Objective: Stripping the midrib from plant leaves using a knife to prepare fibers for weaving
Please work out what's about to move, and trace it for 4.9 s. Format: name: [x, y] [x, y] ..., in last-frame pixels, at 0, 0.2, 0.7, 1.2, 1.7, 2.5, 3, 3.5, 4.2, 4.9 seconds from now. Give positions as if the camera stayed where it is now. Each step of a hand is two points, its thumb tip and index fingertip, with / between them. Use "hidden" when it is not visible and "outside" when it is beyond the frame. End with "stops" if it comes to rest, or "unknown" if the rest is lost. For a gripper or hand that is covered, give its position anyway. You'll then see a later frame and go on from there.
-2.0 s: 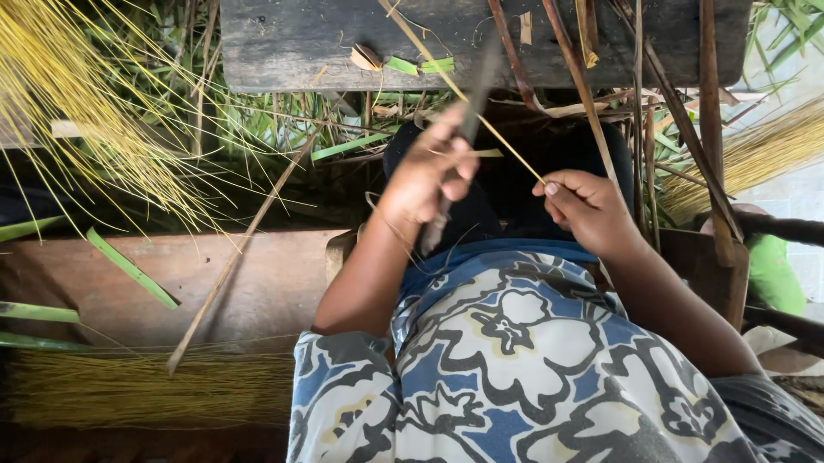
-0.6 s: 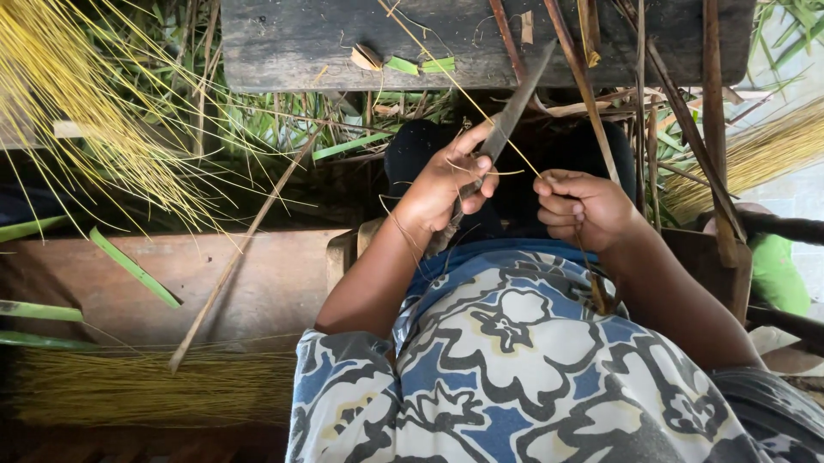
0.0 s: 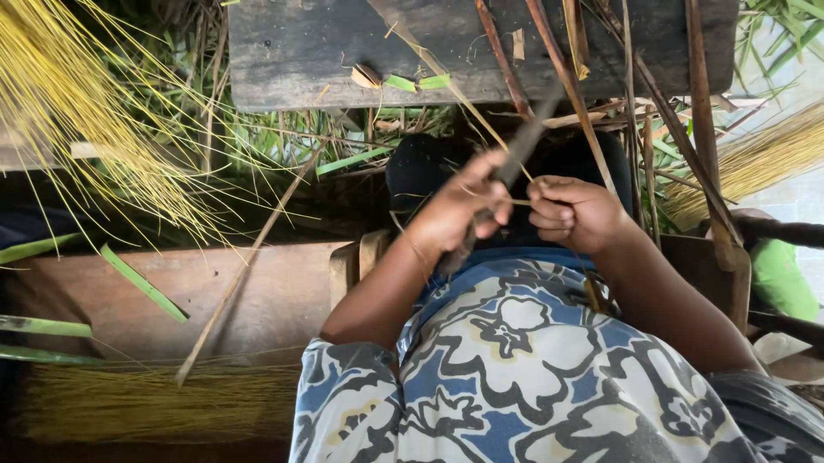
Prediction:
long pointed knife: [509, 171] [494, 155] [484, 155] [518, 183] [493, 160] [369, 113] [505, 174] [529, 192] [423, 125] [529, 190]
thin yellow leaf midrib: [457, 93] [454, 98] [426, 94] [459, 87] [445, 97] [514, 116] [489, 74] [450, 88] [518, 66] [672, 163]
left hand: [502, 186]/[510, 149] [490, 175]/[495, 138] [482, 168]/[484, 135] [514, 196]/[525, 155] [487, 175]/[494, 139] [379, 121]/[370, 109] [499, 189]/[507, 148] [527, 207]/[542, 159] [427, 142]/[421, 103] [515, 204]/[525, 165]
right hand: [542, 187]/[536, 196] [532, 203]/[519, 200] [543, 190]/[535, 195] [532, 176]/[528, 183] [538, 189]/[531, 188] [616, 194]/[601, 192] [571, 169]/[565, 166] [548, 184]/[538, 189] [576, 180]/[570, 178] [570, 163]/[576, 165]

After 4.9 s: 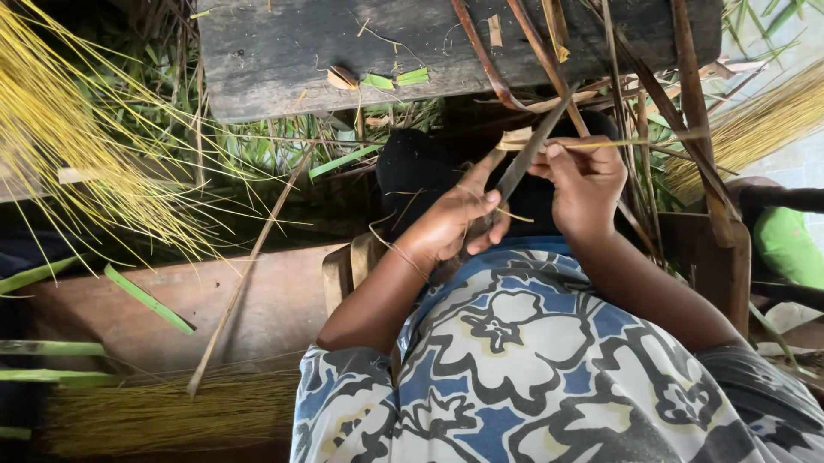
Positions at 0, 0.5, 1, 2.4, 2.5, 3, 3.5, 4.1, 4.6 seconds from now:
long pointed knife: [511, 179] [505, 177] [515, 190] [496, 169] [490, 168] [485, 164] [483, 160] [456, 177] [479, 186]
thin yellow leaf midrib: [657, 139] [689, 188] [676, 226] [661, 297] [664, 304] [663, 294] [640, 312] [622, 290] [621, 263]
left hand: [496, 194]/[506, 152] [497, 189]/[508, 153] [503, 203]/[519, 172] [494, 177]/[497, 148] [494, 178]/[495, 147] [489, 177]/[484, 132] [487, 172]/[473, 132] [457, 139]/[471, 142] [490, 177]/[496, 150]
right hand: [553, 147]/[559, 148] [545, 161]/[543, 160] [533, 167]/[539, 165] [534, 186]/[534, 177] [529, 191]/[530, 182] [541, 173]/[516, 180] [523, 176]/[514, 197] [528, 185]/[517, 196] [519, 166]/[523, 181]

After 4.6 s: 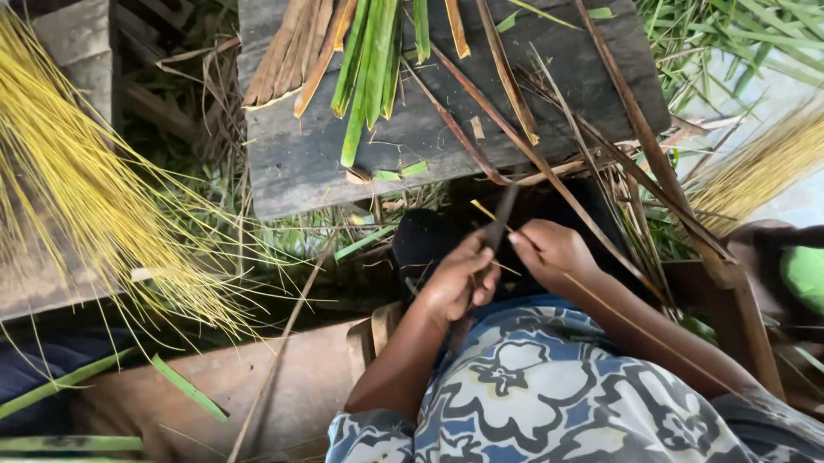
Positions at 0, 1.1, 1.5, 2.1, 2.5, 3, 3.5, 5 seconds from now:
long pointed knife: [483, 257] [449, 234] [498, 256] [479, 244] [463, 236] [499, 255] [481, 245] [496, 250]
thin yellow leaf midrib: [624, 318] [639, 336] [629, 342] [628, 314] [620, 312] [609, 289] [616, 275] [619, 293]
left hand: [491, 249]/[495, 226] [451, 233]/[453, 203] [494, 266]/[504, 231] [474, 255]/[479, 218] [465, 242]/[463, 208] [496, 265]/[499, 229] [482, 247]/[480, 221] [493, 254]/[497, 224]
right hand: [515, 238]/[521, 249] [544, 239]/[540, 229] [524, 239]/[522, 236] [537, 232]/[523, 245] [532, 235]/[521, 251] [534, 231]/[519, 249] [529, 239]/[522, 250] [526, 245]/[514, 258]

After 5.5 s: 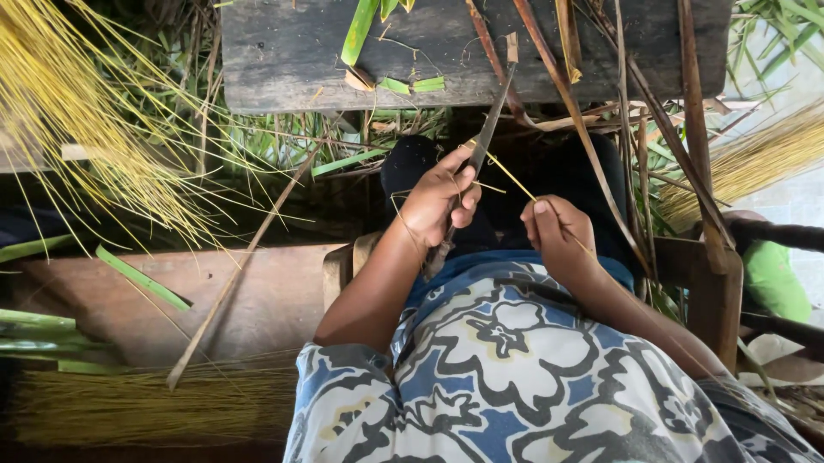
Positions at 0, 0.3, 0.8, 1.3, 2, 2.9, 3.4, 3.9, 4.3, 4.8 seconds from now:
long pointed knife: [474, 165] [446, 171] [491, 186] [470, 173] [509, 203] [500, 198] [465, 173] [474, 175] [509, 203] [497, 194]
thin yellow leaf midrib: [612, 277] [616, 294] [596, 317] [596, 315] [615, 285] [616, 282] [596, 296] [636, 268] [636, 152] [432, 53]
left hand: [473, 170]/[476, 143] [452, 158]/[455, 135] [488, 191]/[498, 163] [472, 172]/[479, 150] [504, 206]/[518, 175] [497, 203]/[508, 170] [463, 175]/[473, 137] [468, 185]/[478, 151] [509, 209]/[520, 184] [494, 203]/[505, 170]
right hand: [538, 201]/[520, 219] [552, 197]/[532, 212] [527, 210]/[525, 210] [528, 216]/[523, 212] [539, 194]/[526, 206] [541, 192]/[527, 208] [533, 216]/[527, 214] [545, 207]/[541, 231] [569, 163]/[548, 181] [512, 200]/[506, 216]

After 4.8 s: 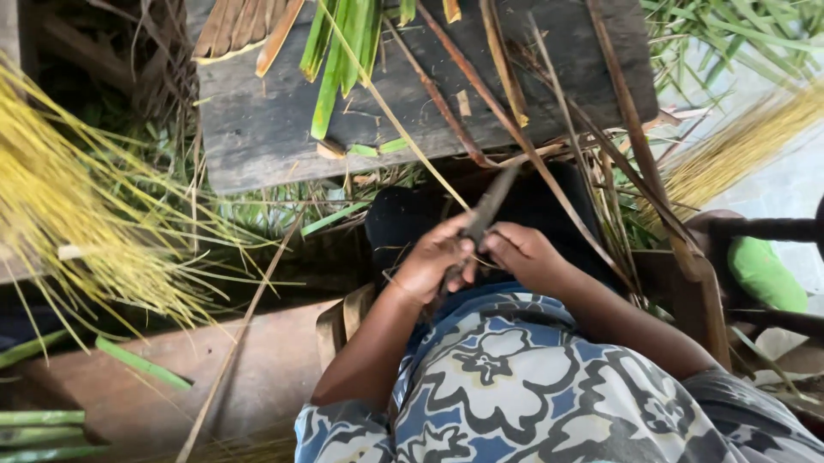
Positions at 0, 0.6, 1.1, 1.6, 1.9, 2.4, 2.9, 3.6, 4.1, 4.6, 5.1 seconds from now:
long pointed knife: [472, 235] [489, 243] [498, 245] [474, 231] [448, 210] [424, 202] [415, 200] [450, 221] [386, 197] [359, 198] [480, 226]
thin yellow leaf midrib: [393, 120] [359, 95] [388, 114] [422, 153] [425, 166] [460, 194] [461, 199] [463, 176] [504, 195] [531, 205] [578, 222]
left hand: [471, 245]/[476, 212] [488, 255]/[493, 217] [496, 257]/[500, 223] [472, 236]/[473, 198] [448, 218]/[444, 187] [424, 211]/[424, 174] [417, 206]/[412, 171] [448, 226]/[455, 189] [387, 201]/[380, 168] [356, 192]/[339, 175] [474, 237]/[475, 197]
right hand: [488, 239]/[485, 254] [496, 238]/[491, 250] [509, 247]/[501, 260] [529, 266]/[521, 276] [546, 281]/[537, 292] [602, 304]/[603, 326] [603, 305]/[593, 297] [613, 299]/[600, 290] [718, 285]/[708, 274] [721, 215]/[745, 218] [492, 207]/[500, 197]

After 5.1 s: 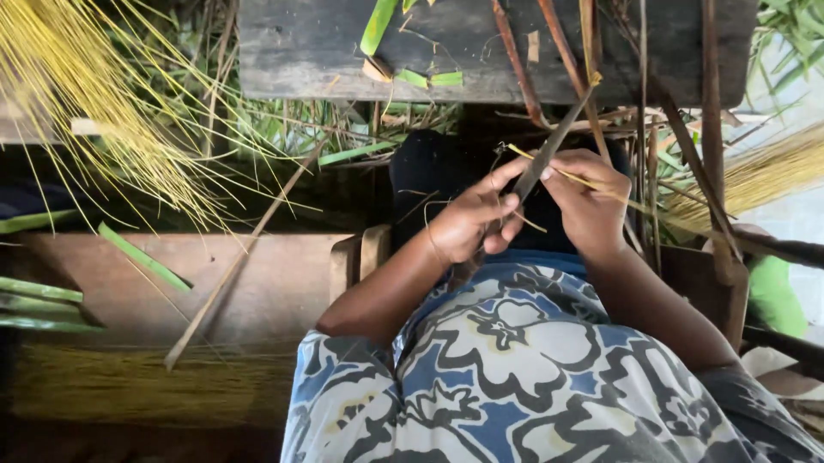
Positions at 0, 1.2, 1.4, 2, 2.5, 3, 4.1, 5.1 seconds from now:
long pointed knife: [521, 189] [489, 166] [491, 170] [495, 171] [491, 169] [501, 177] [504, 183] [512, 191]
thin yellow leaf midrib: [631, 203] [629, 277] [628, 277] [628, 287] [645, 261] [655, 254] [645, 282] [651, 268]
left hand: [514, 199]/[523, 157] [488, 178]/[494, 139] [491, 181]/[498, 143] [491, 186]/[499, 150] [490, 180]/[494, 142] [497, 188]/[504, 150] [503, 193]/[512, 149] [512, 203]/[522, 160]
right hand: [540, 171]/[552, 162] [555, 201]/[554, 201] [552, 196]/[548, 197] [558, 210]/[556, 213] [564, 205]/[571, 198] [583, 210]/[581, 204] [565, 213]/[565, 216] [569, 209]/[568, 206]

